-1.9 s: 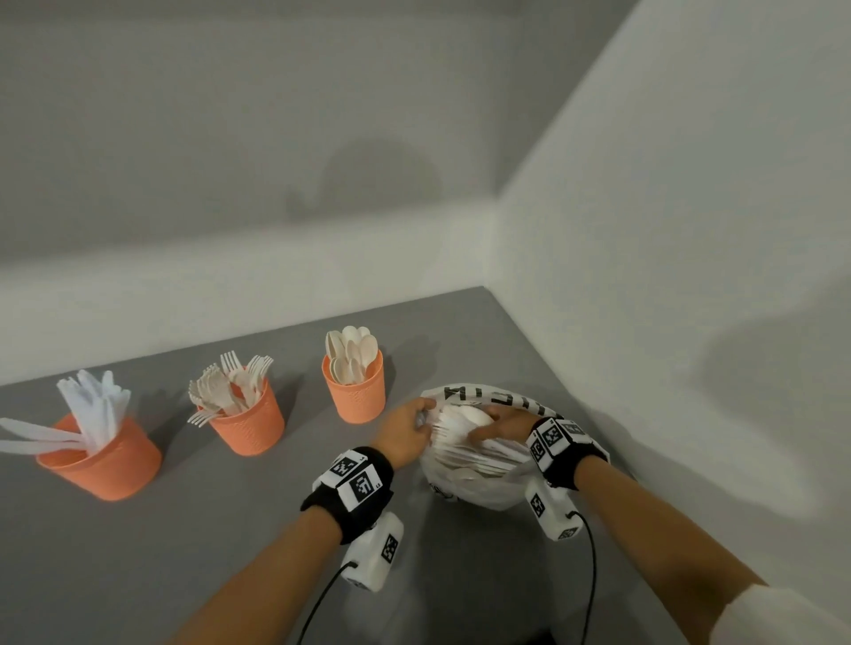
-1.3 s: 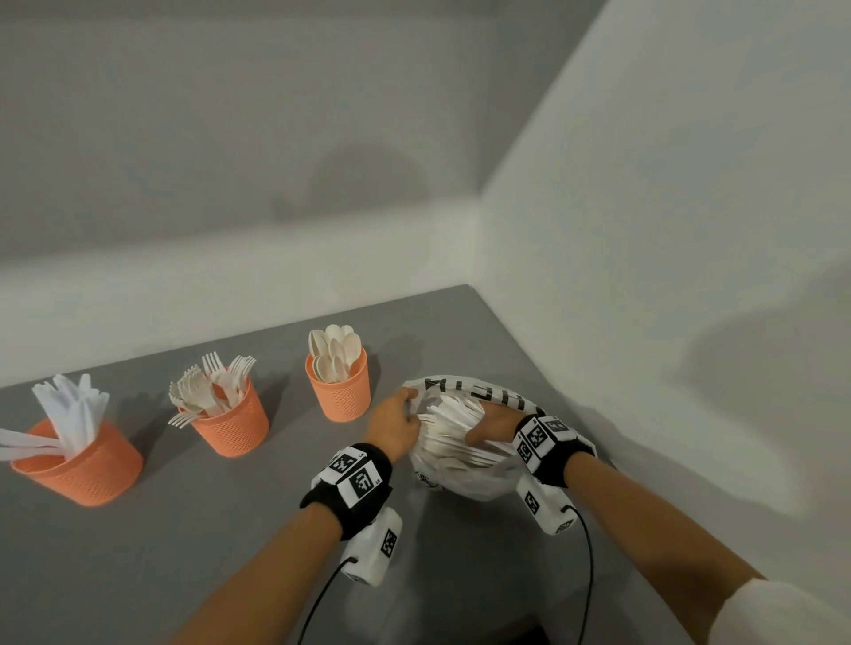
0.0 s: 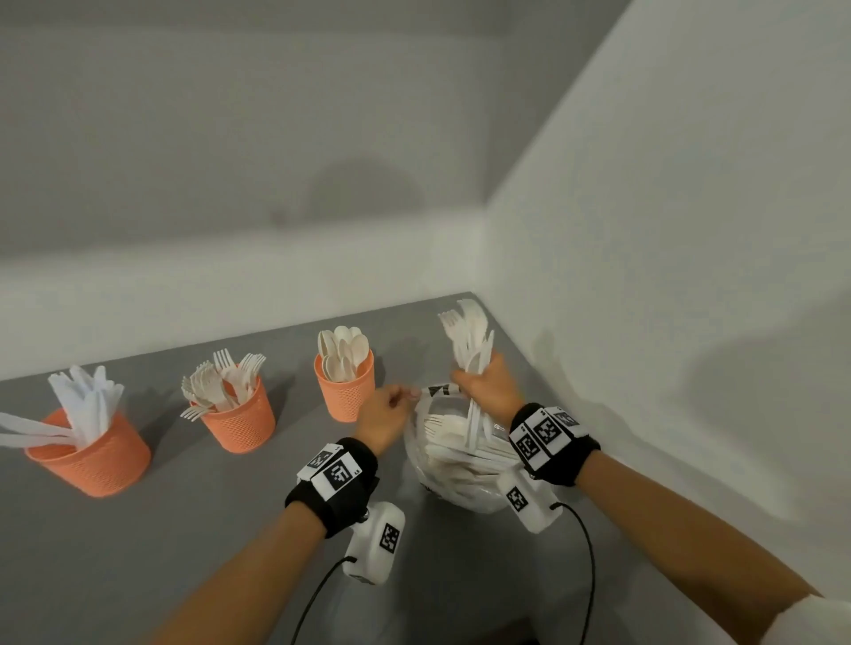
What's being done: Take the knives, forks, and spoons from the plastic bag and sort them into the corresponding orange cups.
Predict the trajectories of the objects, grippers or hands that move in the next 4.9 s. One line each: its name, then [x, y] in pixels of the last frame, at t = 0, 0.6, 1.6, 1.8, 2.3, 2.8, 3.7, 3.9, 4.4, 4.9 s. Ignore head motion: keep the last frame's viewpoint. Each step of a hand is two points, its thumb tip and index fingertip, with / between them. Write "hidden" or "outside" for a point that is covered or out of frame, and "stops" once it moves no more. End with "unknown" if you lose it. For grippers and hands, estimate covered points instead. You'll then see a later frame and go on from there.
clear plastic bag with black lettering: [468, 450] [493, 440] stops
bunch of mixed white cutlery: [473, 366] [317, 371] [222, 404] [246, 393] [214, 425] [230, 406] [236, 422] [241, 416] [244, 409] [238, 422]
bunch of white plastic knives: hidden hidden hidden hidden hidden [204, 396] [172, 379] [163, 369] [162, 401] [142, 388]
left hand: [404, 395]/[417, 392] [300, 412]/[324, 410] [251, 453]/[246, 455] [207, 432]/[207, 435] [187, 367]/[178, 382] [198, 373]/[207, 376] [198, 368]/[186, 390] [169, 357]/[178, 358] [153, 356]/[180, 375] [179, 361]/[180, 368]
right hand: [454, 373]/[455, 368] [285, 361]/[294, 365] [188, 421]/[184, 418] [223, 413]/[211, 406] [181, 444]/[186, 445] [201, 398]/[203, 419] [199, 416]/[202, 426] [214, 396]/[200, 420] [224, 388]/[217, 424] [211, 409]/[194, 431]

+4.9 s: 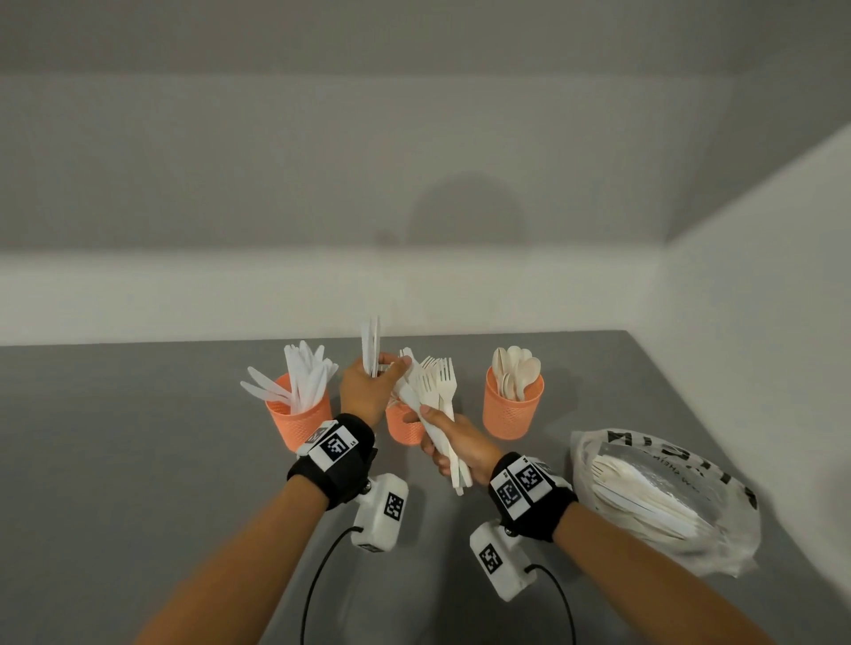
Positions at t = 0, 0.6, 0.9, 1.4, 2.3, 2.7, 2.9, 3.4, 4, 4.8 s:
bunch of mixed white cutlery: [441, 419] [449, 415] [443, 413] [434, 411] [396, 410] [383, 407] [382, 405] [392, 395] [391, 393] [395, 405]
bunch of white plastic knives: [372, 372] [372, 377] [386, 397] [360, 404] [333, 412] [317, 411] [310, 405] [252, 323] [295, 371] hidden
left hand: [404, 356]/[399, 361] [393, 355]/[389, 361] [399, 380]/[404, 390] [378, 372]/[378, 386] [358, 384]/[356, 390] [344, 389]/[341, 393] [312, 374]/[323, 389] [266, 303]/[272, 330] [298, 369]/[297, 361] [401, 375]/[405, 379]
right hand: [423, 403]/[405, 418] [431, 396]/[427, 418] [424, 395]/[418, 415] [418, 396]/[409, 411] [376, 394]/[372, 398] [367, 393]/[359, 404] [372, 389]/[365, 400] [374, 378]/[369, 396] [368, 381]/[369, 388] [367, 410]/[369, 419]

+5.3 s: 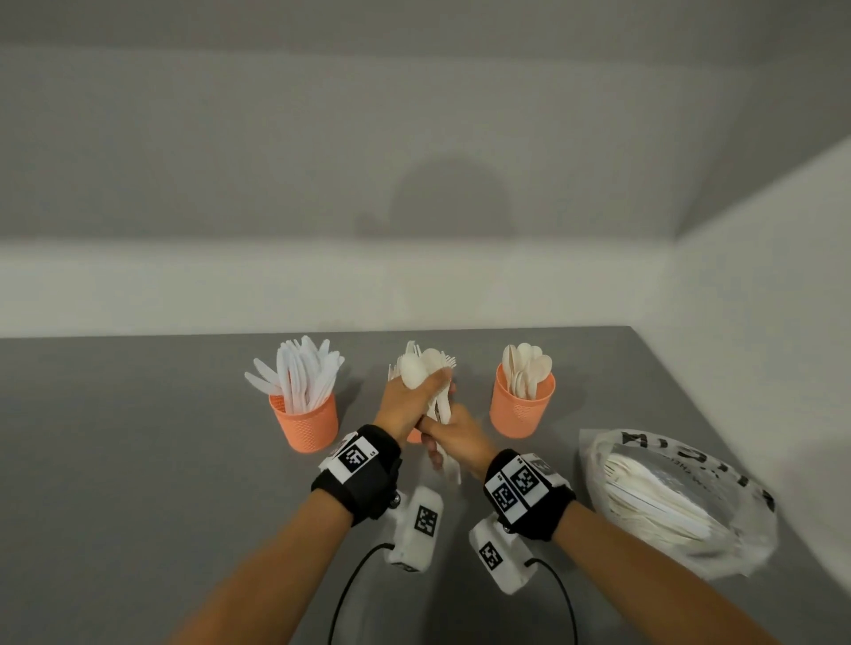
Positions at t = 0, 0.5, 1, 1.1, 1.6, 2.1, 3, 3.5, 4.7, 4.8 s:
bunch of mixed white cutlery: [433, 407] [454, 420] [464, 418] [467, 417] [453, 409] [465, 419] [483, 399] [486, 407] [530, 406] [538, 396]
bunch of white plastic forks: hidden [418, 384] [364, 315] [340, 313] [411, 383] [418, 387] [409, 398] [437, 415] [483, 365] [488, 349]
left hand: [445, 367]/[450, 387] [422, 370]/[431, 382] [334, 291]/[355, 288] [338, 278]/[357, 277] [446, 377]/[425, 368] [445, 378]/[440, 377] [430, 362]/[433, 382] [436, 390]/[462, 398] [511, 353]/[507, 367] [526, 335]/[522, 350]
right hand: [411, 415]/[417, 425] [422, 428]/[433, 427] [437, 416]/[447, 428] [442, 411]/[452, 424] [434, 401]/[424, 380] [437, 417]/[430, 413] [476, 393]/[471, 424] [485, 390]/[465, 400] [516, 379]/[505, 385] [527, 361]/[513, 362]

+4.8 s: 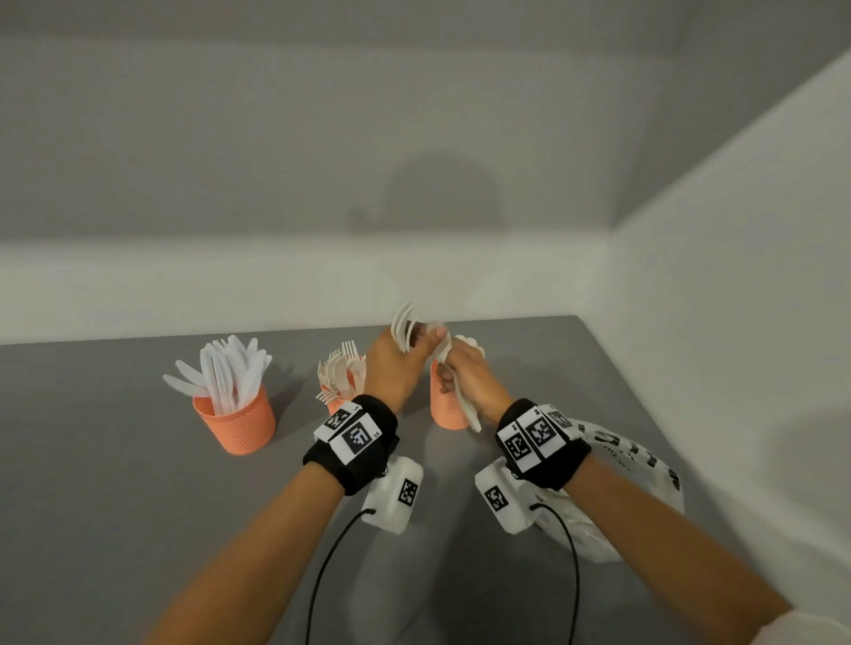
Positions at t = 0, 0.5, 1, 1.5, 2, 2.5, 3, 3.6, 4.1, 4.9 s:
clear plastic bag with black lettering: [616, 481] [616, 481] [616, 481] [616, 481] [616, 481] [590, 486] [585, 484] [593, 479] stops
bunch of mixed white cutlery: [456, 386] [496, 336] [477, 357] hidden hidden hidden hidden hidden hidden hidden
bunch of white plastic forks: [400, 340] [328, 319] [353, 355] [354, 356] hidden hidden hidden hidden hidden hidden
bunch of mixed white cutlery: hidden hidden hidden hidden hidden hidden [555, 460] [557, 455] [563, 454] [592, 388]
left hand: [438, 325]/[435, 341] [334, 287]/[349, 318] [363, 336]/[354, 358] [367, 353]/[368, 334] [388, 336]/[355, 304] [548, 421]/[553, 420] [528, 456]/[527, 424] [530, 448]/[526, 415] [532, 433]/[522, 409] [505, 403]/[523, 406]
right hand: [447, 351]/[430, 353] [500, 318]/[498, 320] [478, 350]/[473, 329] [443, 343]/[455, 325] [441, 340]/[459, 328] [581, 469]/[577, 463] [547, 480]/[565, 467] [560, 484]/[561, 453] [567, 483]/[559, 452] [557, 374]/[574, 374]

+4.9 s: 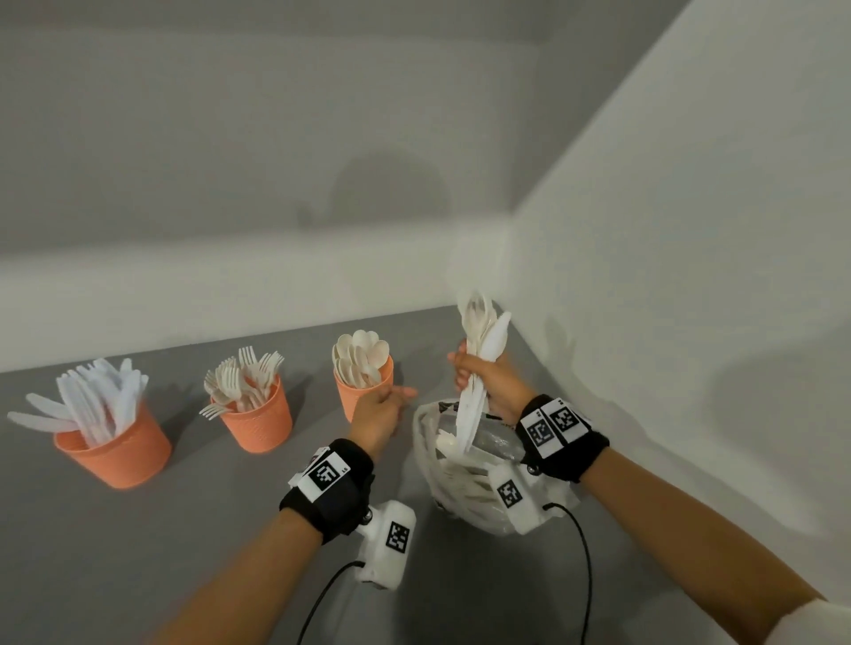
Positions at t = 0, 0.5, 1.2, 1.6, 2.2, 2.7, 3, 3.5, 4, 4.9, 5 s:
bunch of mixed white cutlery: [479, 370] [329, 358] [260, 386] [278, 379] [254, 412] [259, 407] [255, 407] [243, 400] [220, 401] [208, 426] [212, 412]
bunch of white plastic knives: hidden hidden hidden hidden [231, 405] [225, 410] [216, 414] [11, 360] [81, 411] hidden hidden
left hand: [401, 395]/[416, 396] [298, 388]/[336, 386] [293, 429]/[276, 436] [275, 430]/[269, 445] [228, 393]/[220, 399] [220, 385]/[222, 397] [217, 394]/[209, 399] [26, 355]/outside [106, 426]/[86, 441] [224, 395]/[225, 389] [224, 390]/[215, 377]
right hand: [447, 360]/[459, 358] [301, 354]/[307, 362] [223, 396]/[213, 410] [244, 386]/[247, 397] [212, 431]/[218, 429] [221, 415]/[218, 421] [218, 414]/[211, 420] [204, 404]/[215, 409] [186, 401]/[195, 414] [181, 455]/[175, 459] [204, 448]/[195, 433]

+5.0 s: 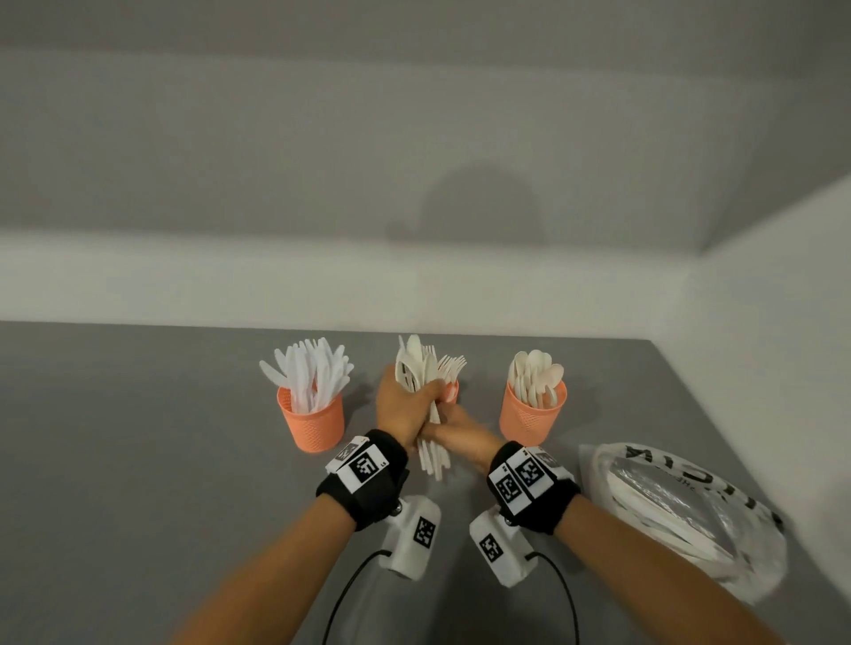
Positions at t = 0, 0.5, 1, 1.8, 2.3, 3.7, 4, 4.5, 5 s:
bunch of mixed white cutlery: [424, 403] [456, 415] [449, 407] [434, 400] [438, 404] [523, 417] [531, 422] [505, 441] [522, 435]
single white plastic knife: hidden [424, 386] [362, 353] [300, 374] hidden hidden hidden hidden hidden
bunch of white plastic forks: hidden hidden hidden hidden hidden [478, 421] [460, 416] [472, 418] [454, 415]
left hand: [442, 386]/[431, 372] [415, 351]/[418, 352] [298, 301]/[305, 302] [291, 370]/[291, 356] [417, 361]/[427, 386] [497, 374]/[496, 401] [452, 379]/[466, 391] [523, 395]/[513, 407] [479, 374]/[473, 395]
right hand: [414, 433]/[403, 417] [436, 408]/[420, 419] [427, 403]/[414, 405] [411, 392]/[399, 399] [420, 387]/[411, 400] [506, 401]/[500, 392] [514, 405]/[498, 418] [471, 439]/[478, 467] [521, 394]/[500, 426]

